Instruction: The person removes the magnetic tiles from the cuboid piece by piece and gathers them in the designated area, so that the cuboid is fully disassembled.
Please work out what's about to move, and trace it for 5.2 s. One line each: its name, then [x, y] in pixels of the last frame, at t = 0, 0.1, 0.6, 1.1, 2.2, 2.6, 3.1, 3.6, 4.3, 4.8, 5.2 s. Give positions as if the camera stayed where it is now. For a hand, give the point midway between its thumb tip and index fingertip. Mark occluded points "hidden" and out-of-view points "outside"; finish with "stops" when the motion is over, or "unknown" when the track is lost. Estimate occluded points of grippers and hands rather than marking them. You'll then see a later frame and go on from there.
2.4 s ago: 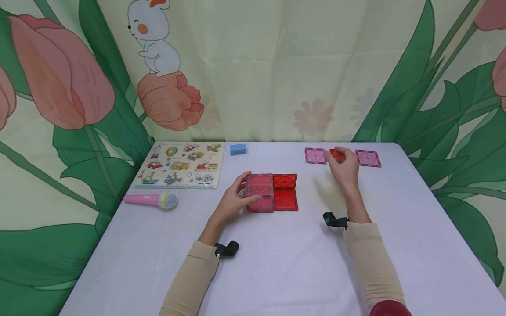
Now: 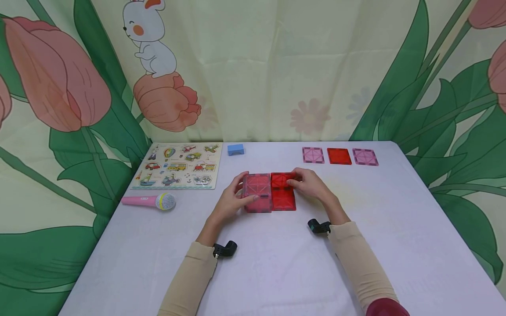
red square magnetic tile: [283, 180] [283, 180] [283, 179] [284, 178] [298, 169] [307, 170] [313, 173] stops
right hand: [291, 181] [291, 181] [291, 180] [291, 179] [306, 169] [318, 164] [325, 167] [326, 172] stops

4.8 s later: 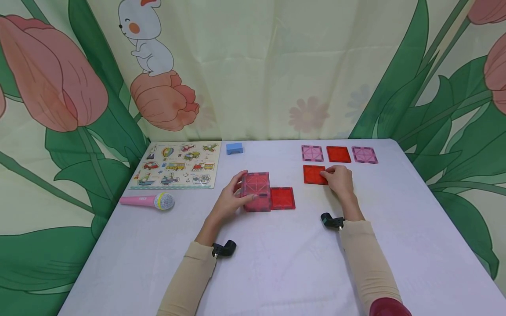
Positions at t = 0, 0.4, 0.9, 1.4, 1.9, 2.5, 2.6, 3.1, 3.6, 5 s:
right hand: [327, 172] [327, 170] [321, 168] [308, 170] [297, 176] [289, 189] [288, 191] [288, 198] [287, 198] [287, 192]

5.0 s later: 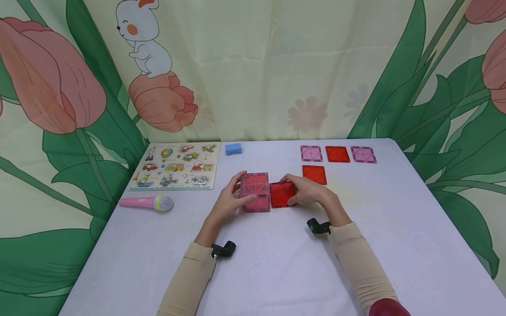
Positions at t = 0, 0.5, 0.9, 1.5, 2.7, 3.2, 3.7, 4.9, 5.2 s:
red square magnetic tile: [282, 194] [283, 189] [286, 181] [302, 170] [336, 163] [341, 165] [344, 172] [343, 175] [343, 176]
right hand: [287, 193] [289, 185] [295, 176] [313, 164] [349, 155] [356, 159] [358, 165] [356, 177] [357, 178]

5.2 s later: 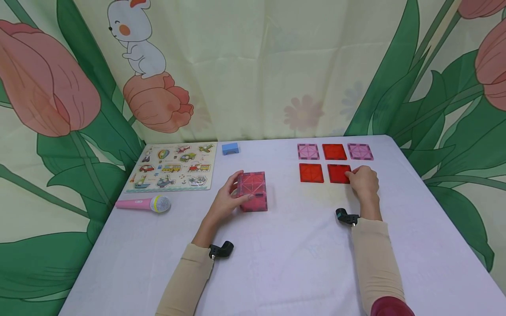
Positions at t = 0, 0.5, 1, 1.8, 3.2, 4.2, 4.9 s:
right hand: [354, 175] [354, 170] [346, 162] [325, 155] [278, 170] [264, 185] [265, 185]

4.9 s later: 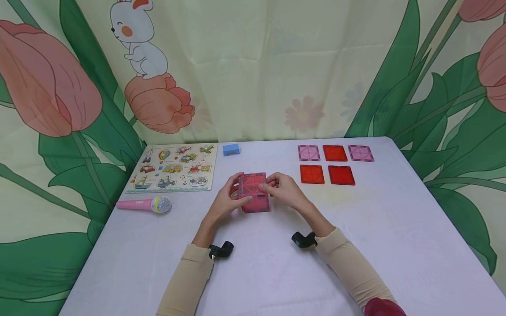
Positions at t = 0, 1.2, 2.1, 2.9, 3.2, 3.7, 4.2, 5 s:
pink square magnetic tile: [253, 183] [254, 182] [255, 181] [260, 174] [264, 170] [274, 162] [287, 155] [317, 145]
right hand: [266, 186] [265, 184] [267, 183] [272, 175] [276, 171] [285, 164] [299, 155] [329, 146]

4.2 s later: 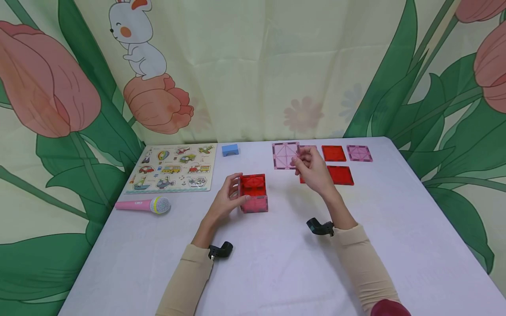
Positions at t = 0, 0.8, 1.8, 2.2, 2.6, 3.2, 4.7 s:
pink square magnetic tile: [286, 155] [315, 146] [343, 150] [358, 151] [366, 157] [369, 168] [367, 175]
right hand: [298, 155] [328, 146] [358, 148] [372, 150] [382, 155] [385, 163] [384, 170]

